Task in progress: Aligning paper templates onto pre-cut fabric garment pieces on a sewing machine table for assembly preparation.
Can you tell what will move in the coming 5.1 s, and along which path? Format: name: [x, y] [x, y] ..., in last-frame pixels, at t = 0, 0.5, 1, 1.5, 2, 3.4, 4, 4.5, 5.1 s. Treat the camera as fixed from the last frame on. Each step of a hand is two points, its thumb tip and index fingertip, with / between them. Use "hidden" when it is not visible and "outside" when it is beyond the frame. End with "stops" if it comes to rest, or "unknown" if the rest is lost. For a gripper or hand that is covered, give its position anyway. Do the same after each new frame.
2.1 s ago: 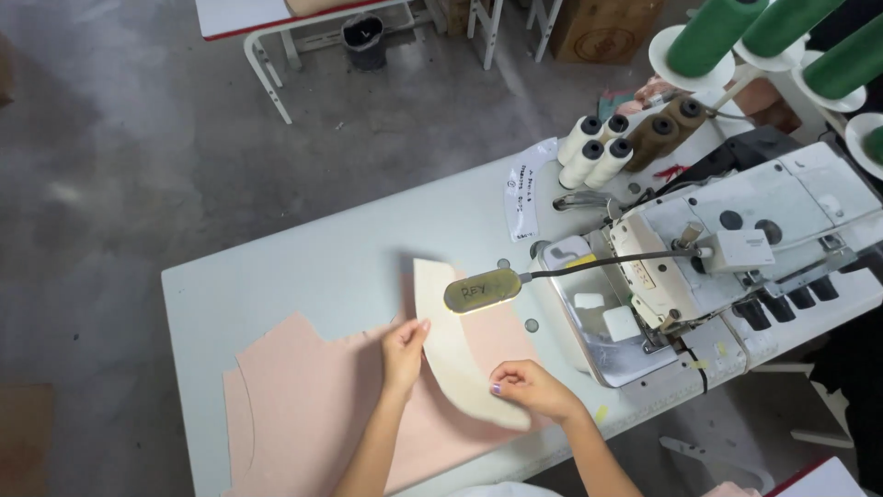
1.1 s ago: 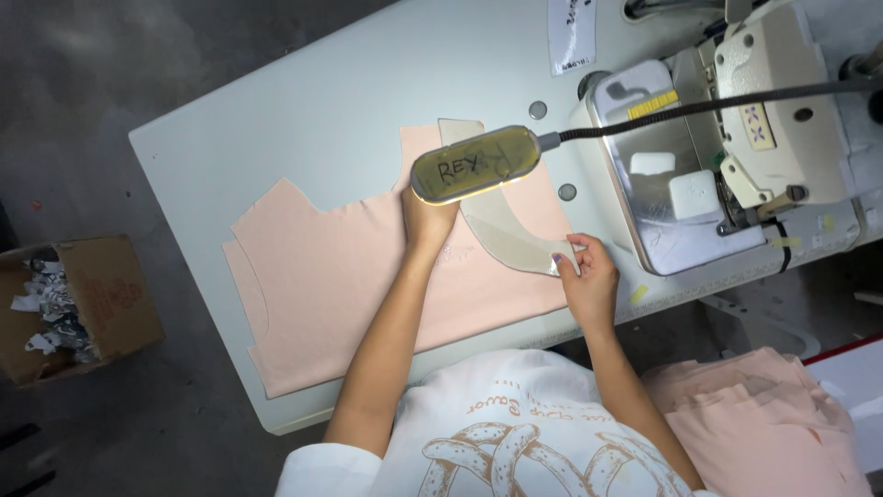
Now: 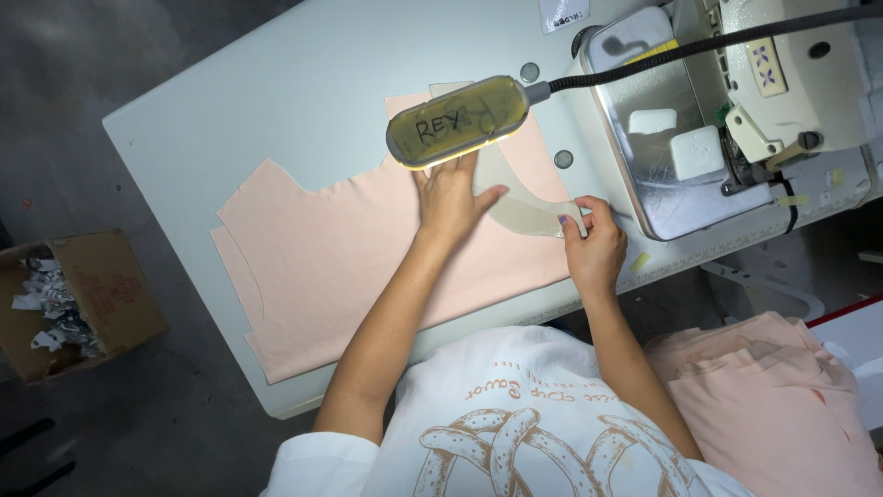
curved paper template: [499, 188] [504, 191] [503, 188] [502, 185] [501, 188] [502, 178] [498, 182] [477, 178] [288, 264]
white tailor's chalk: hidden [590, 278] [548, 242] [507, 236] [593, 247] [492, 217] [541, 236] hidden hidden
left hand: [502, 192]/[475, 143] [515, 220]/[485, 142] [524, 223]/[484, 136] [522, 222]/[483, 134] [519, 225]/[483, 138] [488, 147]/[495, 143] [472, 158]/[488, 138] [350, 308]/[331, 290] [302, 359]/[311, 371]
right hand: [566, 220]/[578, 204] [589, 270]/[599, 243] [557, 249]/[544, 227] [517, 244]/[508, 233] [608, 251]/[594, 243] [500, 224]/[496, 211] [550, 228]/[542, 226] [498, 214]/[506, 190] [323, 246]/[324, 251]

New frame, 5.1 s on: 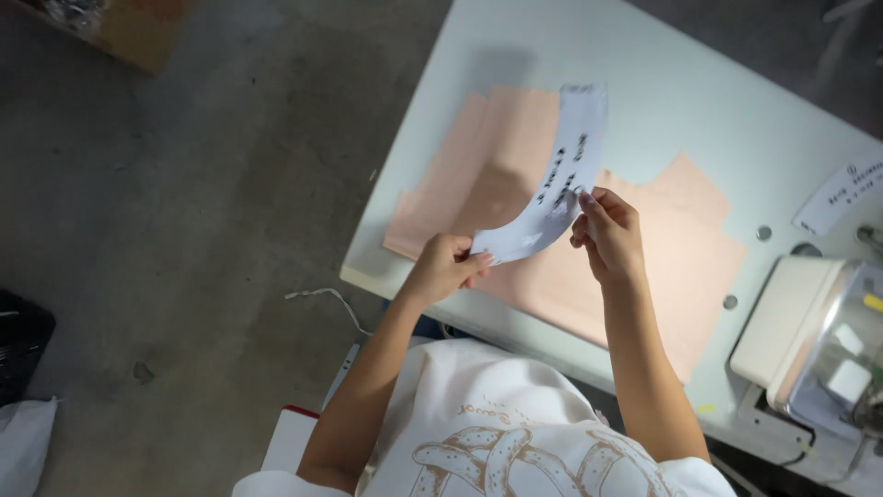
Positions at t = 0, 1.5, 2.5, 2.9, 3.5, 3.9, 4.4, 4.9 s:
curved paper template: [563, 186] [493, 156] [494, 161] [492, 155] [495, 168] [494, 170] [494, 175] [489, 182]
white tailor's chalk: hidden hidden [528, 142] [534, 130] [561, 92] [507, 171] [465, 220] [521, 253]
left hand: [492, 258]/[485, 272] [456, 219]/[473, 179] [448, 200]/[503, 138] [448, 187]/[505, 137] [459, 221]/[506, 151] [469, 205]/[509, 149] [469, 209]/[508, 153] [464, 204]/[507, 159]
right hand: [585, 199]/[579, 202] [508, 164]/[519, 148] [533, 152]/[539, 132] [533, 139]/[532, 134] [567, 99]/[566, 91] [516, 181]/[505, 180] [473, 228]/[462, 219] [378, 231]/[380, 239]

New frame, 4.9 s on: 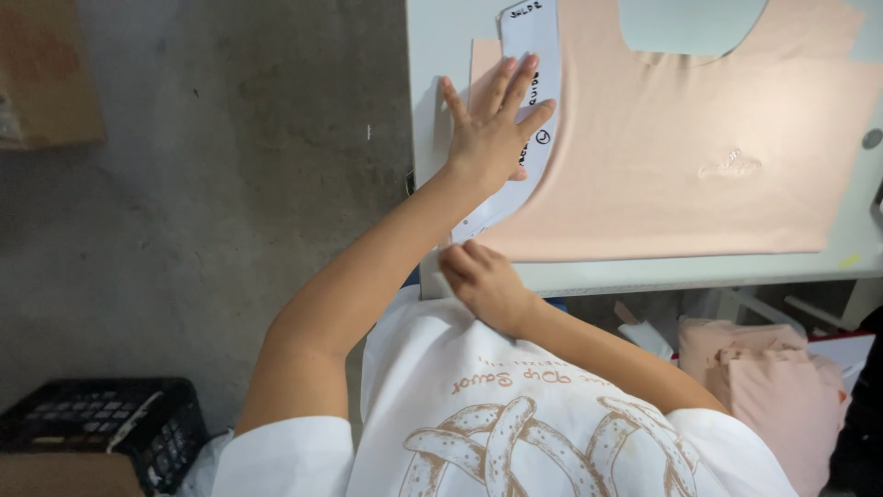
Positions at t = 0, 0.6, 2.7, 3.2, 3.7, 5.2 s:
curved paper template: [538, 138] [527, 131] hidden hidden outside [710, 167]
pink fabric garment piece: [662, 145] [662, 145] [671, 197] outside outside outside
white tailor's chalk: [613, 214] [701, 220] hidden hidden hidden hidden
left hand: [519, 176]/[549, 99] [524, 170]/[553, 122] unknown
right hand: [449, 262]/[454, 267] [693, 226]/[706, 208] [728, 254]/[722, 252] outside outside [558, 454]/[551, 449]

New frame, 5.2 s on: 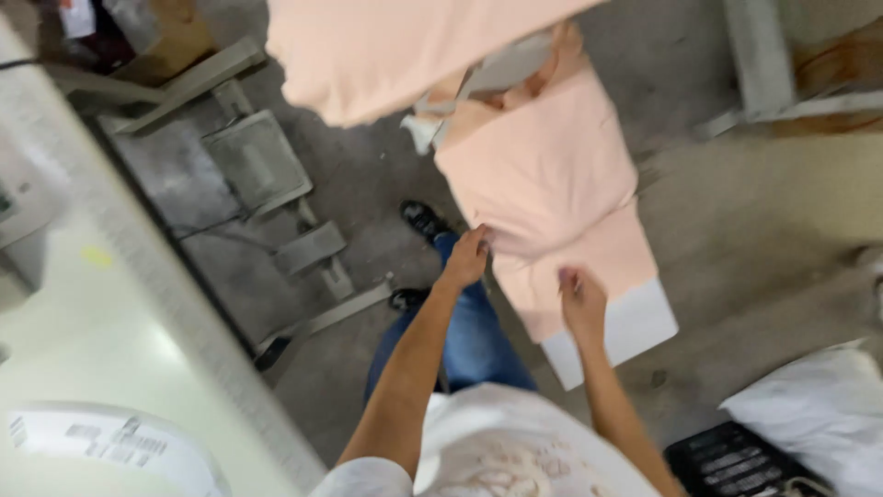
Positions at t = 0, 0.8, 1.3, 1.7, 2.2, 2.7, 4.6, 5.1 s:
pink fabric garment piece: [538, 173] [536, 177] [527, 174] [535, 179] [546, 181] [552, 188] outside outside
left hand: [485, 244]/[486, 223] [495, 234]/[489, 224] [527, 251]/[515, 255] [492, 241]/[472, 237] [498, 270]/[498, 258] [533, 208]/[541, 205] outside outside
right hand: [566, 272]/[563, 280] [504, 258]/[516, 239] [513, 259]/[522, 254] [551, 261]/[547, 256] [502, 293]/[491, 285] [609, 294]/[600, 283] unknown

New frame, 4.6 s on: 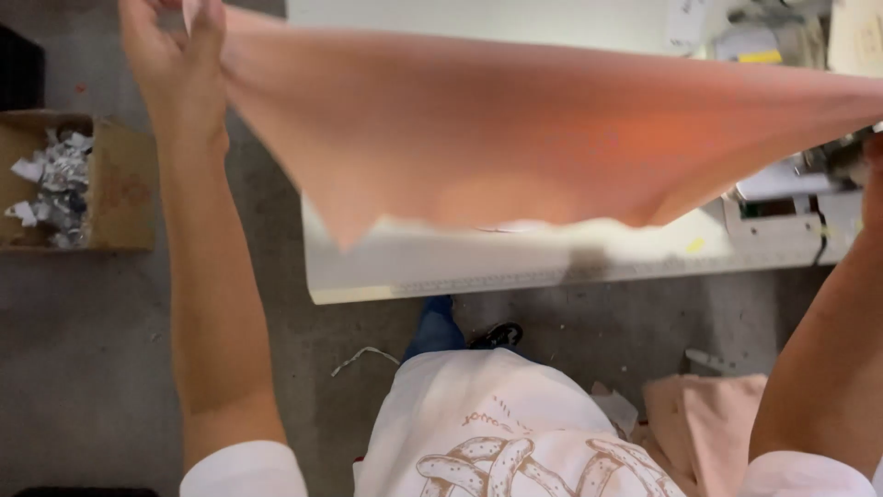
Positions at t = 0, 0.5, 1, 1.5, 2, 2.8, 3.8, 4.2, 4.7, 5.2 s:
curved paper template: [551, 194] [551, 194] [613, 241] [657, 255] [612, 208] [559, 129] [545, 152] [541, 168] [562, 154] [562, 152]
pink fabric garment piece: [524, 131] [481, 126] [488, 142] [468, 143] [438, 184] [445, 189] stops
left hand: [202, 3]/outside [308, 179]/[297, 166] [325, 201]/[313, 195] [377, 160]/[367, 133] [524, 242]/[533, 203] [544, 105]/[541, 105] [539, 76]/[532, 61] [523, 111]/[522, 108] [541, 88]/[537, 91] [548, 101]/[538, 85]

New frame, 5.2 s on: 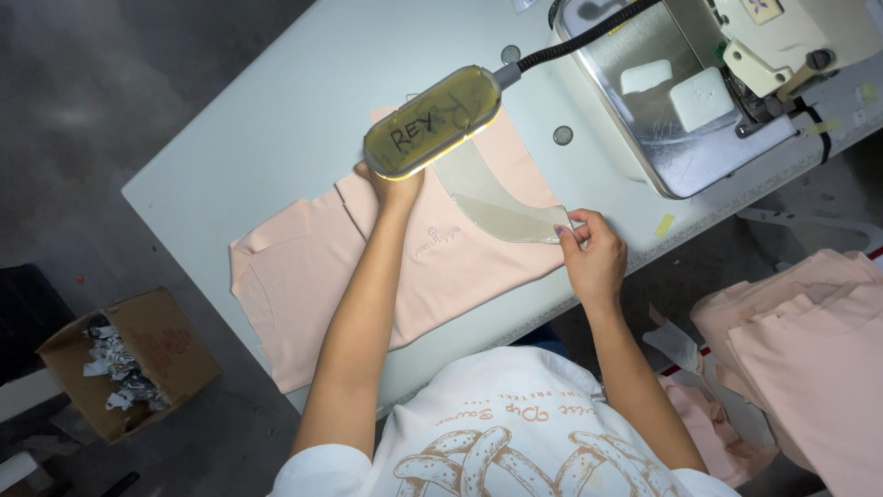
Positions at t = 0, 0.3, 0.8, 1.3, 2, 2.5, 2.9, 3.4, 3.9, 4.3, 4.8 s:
curved paper template: [480, 196] [476, 192] [487, 195] [488, 193] [479, 192] [439, 123] [482, 160] [472, 176] [462, 175] [450, 161] [460, 168]
pink fabric garment piece: [407, 255] [407, 255] [407, 255] [407, 255] [407, 255] [407, 255] [407, 255] [407, 255] [407, 255] [407, 255] [398, 222]
white tailor's chalk: hidden hidden hidden [551, 240] [602, 227] [429, 146] [431, 68] [503, 174] [446, 198] hidden hidden
left hand: [437, 145]/[417, 129] [450, 148]/[421, 120] [501, 193]/[463, 140] [511, 224]/[466, 152] [510, 228]/[464, 152] [511, 215]/[473, 174] [520, 228]/[479, 157] [465, 165]/[480, 158] [425, 168]/[470, 163] [405, 201]/[402, 162] [232, 255]/[183, 243]
right hand: [563, 232]/[570, 219] [563, 229]/[572, 213] [561, 227]/[564, 203] [553, 250]/[556, 232] [615, 230]/[603, 225] [435, 154]/[429, 145] [437, 73]/[433, 55] [506, 178]/[511, 174] [452, 210]/[456, 210] [497, 199]/[489, 171] [476, 222]/[495, 180]

